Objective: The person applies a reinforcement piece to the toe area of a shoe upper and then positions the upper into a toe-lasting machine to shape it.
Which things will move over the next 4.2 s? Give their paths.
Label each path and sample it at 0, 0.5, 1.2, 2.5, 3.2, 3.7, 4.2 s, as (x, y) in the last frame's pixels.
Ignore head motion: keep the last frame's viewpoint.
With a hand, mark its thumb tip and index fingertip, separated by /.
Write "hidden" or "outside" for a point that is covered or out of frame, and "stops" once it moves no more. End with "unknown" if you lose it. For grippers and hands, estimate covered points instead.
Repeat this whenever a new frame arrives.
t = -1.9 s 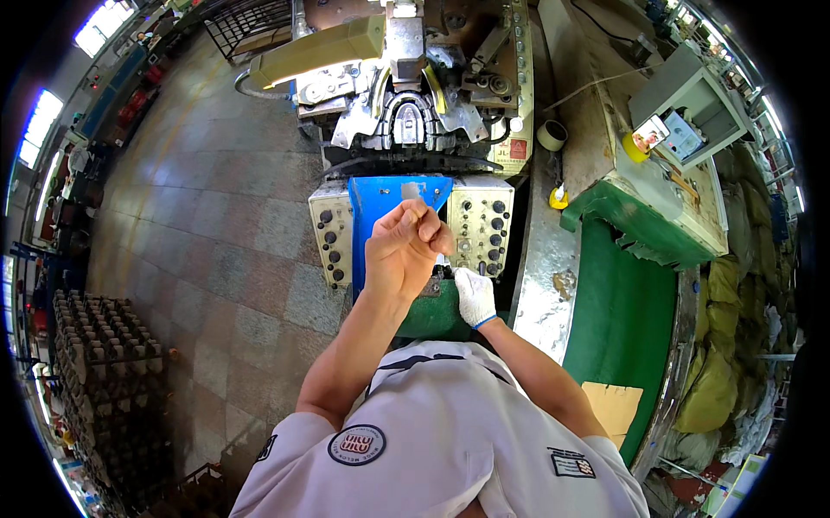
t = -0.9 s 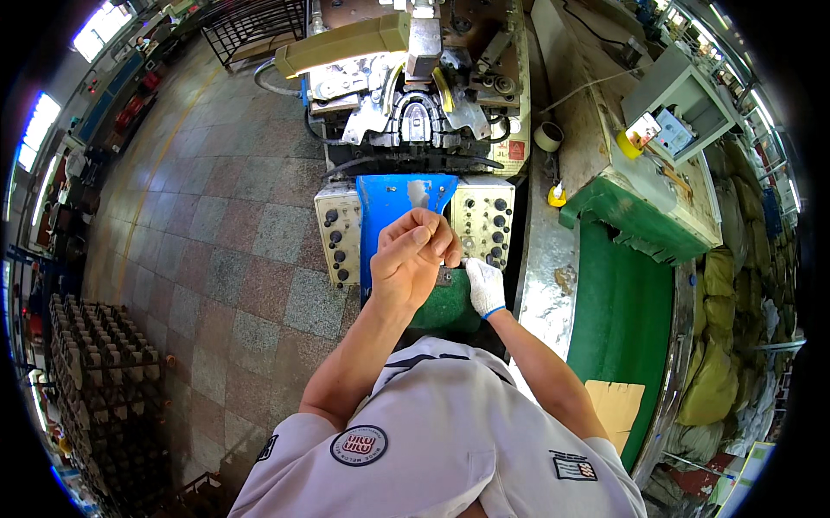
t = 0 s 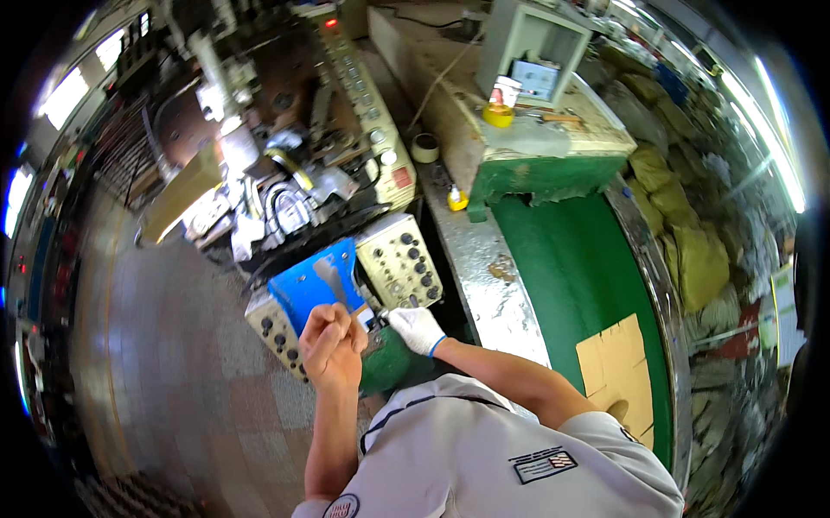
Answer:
pale grey fabric sheet: (525, 137) (525, 137) (525, 137) (525, 137) (535, 122) stops
left hand: (333, 326)/(331, 318) (397, 315)/(386, 298) (383, 263)/(392, 285) (519, 162)/(529, 143) (522, 120)/(508, 127) stops
right hand: (390, 316)/(393, 323) (409, 285)/(401, 292) (441, 281)/(428, 285) (528, 229)/(520, 228) (540, 179)/(534, 179) (544, 138)/(546, 145) (546, 144)/(546, 149)

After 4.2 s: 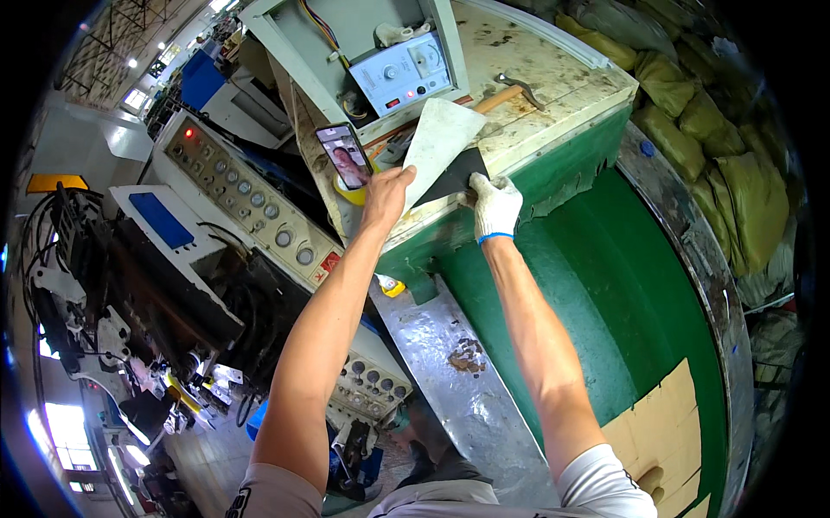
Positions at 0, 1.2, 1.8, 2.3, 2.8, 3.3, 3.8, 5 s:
black sandpaper sheet with yellow-brown backing: (454, 175) (532, 187) (469, 289) (311, 432) (292, 503) outside (296, 517) (289, 515)
pale grey fabric sheet: (437, 142) (438, 149) (428, 191) stops
left hand: (413, 166)/(409, 181) (422, 169)/(407, 186) (412, 287)/(435, 281) (291, 433)/(301, 405) (247, 482)/(261, 478) (252, 495)/(256, 490) (256, 491)/(255, 495) (271, 504)/(267, 509)
right hand: (474, 174)/(478, 181) (573, 186)/(581, 189) (519, 270)/(518, 256) (333, 466)/(300, 441) (281, 488)/(287, 480) (270, 505)/(278, 497) (282, 500)/(291, 497) (283, 514)/(275, 505)

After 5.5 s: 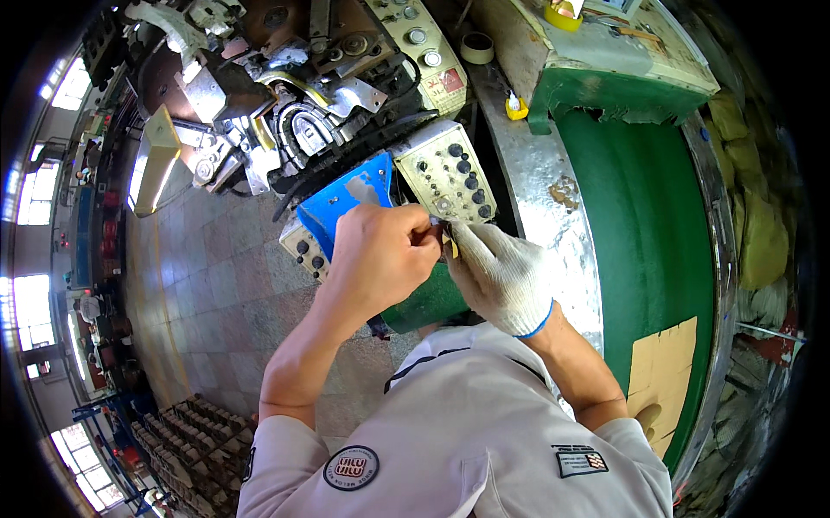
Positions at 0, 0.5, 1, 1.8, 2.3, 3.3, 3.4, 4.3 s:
black sandpaper sheet with yellow-brown backing: (449, 247) (445, 250) (453, 278) (456, 285) (459, 285) (457, 277) (453, 277) (448, 288)
left hand: (423, 237)/(420, 238) (420, 240)/(412, 245) (424, 233)/(412, 247) (442, 232)/(423, 250) (443, 235)/(421, 254) (436, 231)/(402, 264) (435, 230)/(402, 263) (446, 234)/(423, 260)
right hand: (459, 258)/(451, 219) (453, 256)/(441, 221) (460, 254)/(454, 227) (462, 249)/(460, 245) (471, 239)/(485, 267) (472, 224)/(469, 248) (470, 225)/(468, 249) (464, 249)/(463, 237)

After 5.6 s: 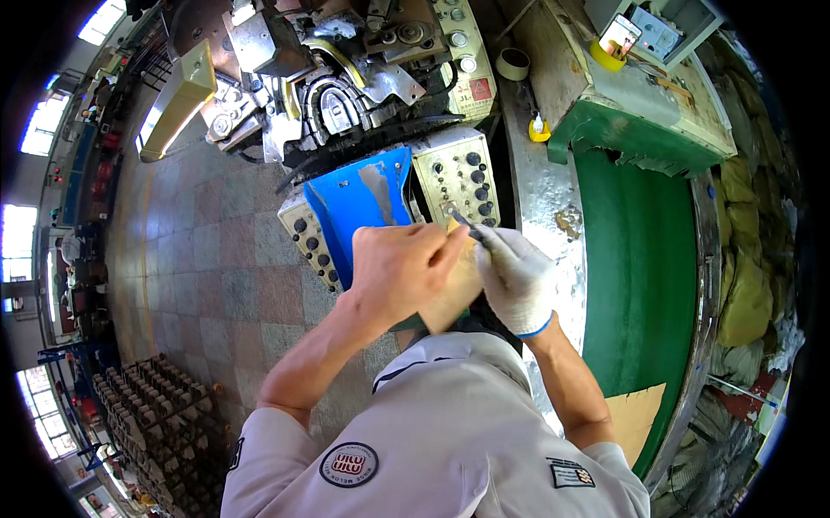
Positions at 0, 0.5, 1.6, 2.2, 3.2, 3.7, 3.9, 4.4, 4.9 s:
black sandpaper sheet with yellow-brown backing: (456, 278) (473, 280) (472, 274) (467, 282) (487, 216) (483, 209) (489, 204) (490, 204) (495, 211)
left hand: (456, 236)/(424, 261) (451, 224)/(447, 215) (456, 236)/(459, 232) (466, 239)/(471, 229) (473, 229)/(470, 221) (474, 237)/(466, 220) (472, 237)/(470, 226) (471, 234)/(474, 222) (470, 230)/(476, 212)
right hand: (484, 254)/(481, 229) (481, 233)/(476, 238) (480, 241)/(474, 247) (479, 249)/(467, 229) (470, 249)/(482, 202) (469, 237)/(482, 195) (476, 230)/(489, 187) (476, 222)/(483, 184) (477, 234)/(480, 198)

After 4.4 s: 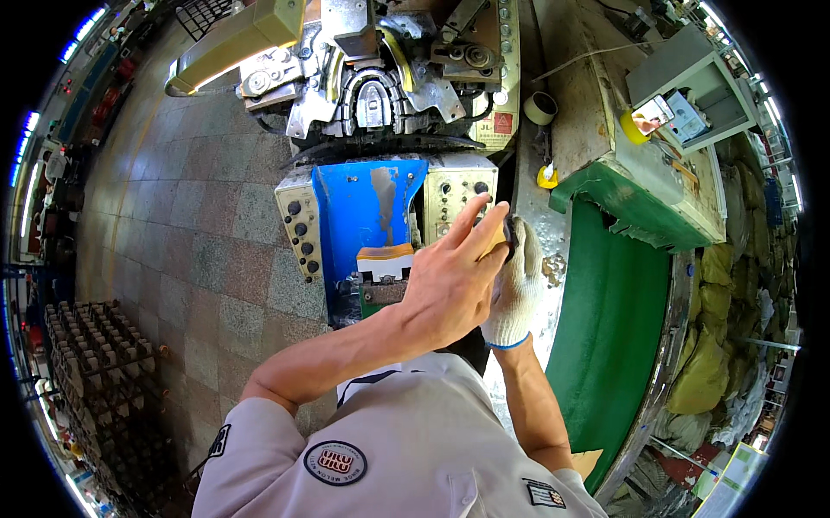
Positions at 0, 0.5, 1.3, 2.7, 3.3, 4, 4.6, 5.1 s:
black sandpaper sheet with yellow-brown backing: (508, 241) (511, 249) (474, 292) (456, 306) (442, 291) (439, 296) (443, 291) (466, 258)
left hand: (484, 264)/(490, 254) (485, 261)/(496, 245) (482, 262)/(496, 250) (456, 257)/(477, 253) (434, 242)/(426, 193) (445, 243)/(455, 242) (445, 242)/(461, 230) (451, 245)/(465, 218)
right hand: (489, 254)/(505, 220) (487, 265)/(498, 232) (498, 266)/(501, 242) (485, 273)/(475, 280) (470, 269)/(463, 255) (464, 269)/(453, 272) (463, 275)/(468, 242) (465, 272)/(481, 233)

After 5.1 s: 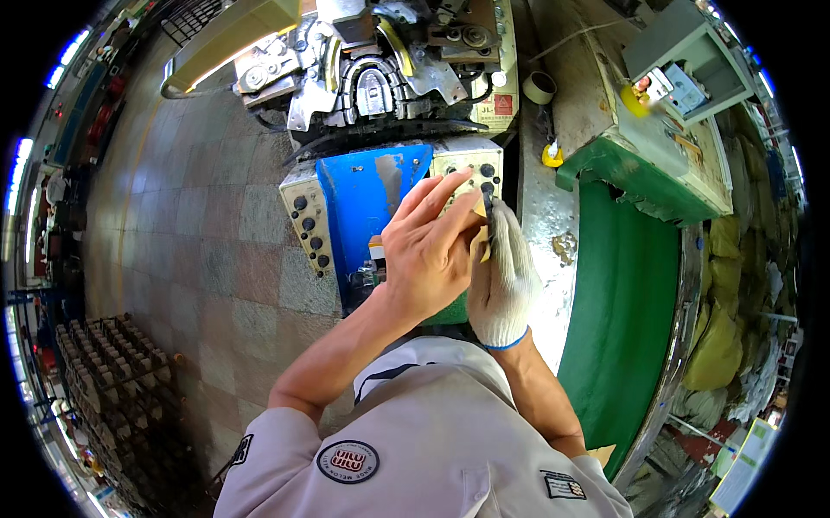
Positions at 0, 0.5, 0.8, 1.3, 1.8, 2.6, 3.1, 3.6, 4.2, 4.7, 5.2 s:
black sandpaper sheet with yellow-brown backing: (482, 236) (485, 232) (482, 236) (487, 226) (500, 224) (470, 270) (462, 277) (462, 280) (468, 252) (481, 221) (476, 223)
left hand: (466, 223)/(480, 194) (463, 221)/(474, 178) (464, 225)/(479, 187) (469, 229)/(478, 194) (472, 221)/(480, 194) (466, 216)/(478, 195) (462, 213)/(476, 194) (465, 219)/(475, 198) (457, 218)/(469, 194) (453, 216)/(468, 180) (455, 214)/(464, 182)
right hand: (482, 252)/(496, 210) (496, 251)/(495, 204) (496, 249)/(500, 202) (491, 246)/(498, 201) (487, 239)/(489, 205) (497, 233)/(488, 219) (498, 238)/(487, 236) (496, 242)/(481, 231) (483, 239)/(485, 201) (488, 237)/(490, 193) (489, 240)/(487, 195)

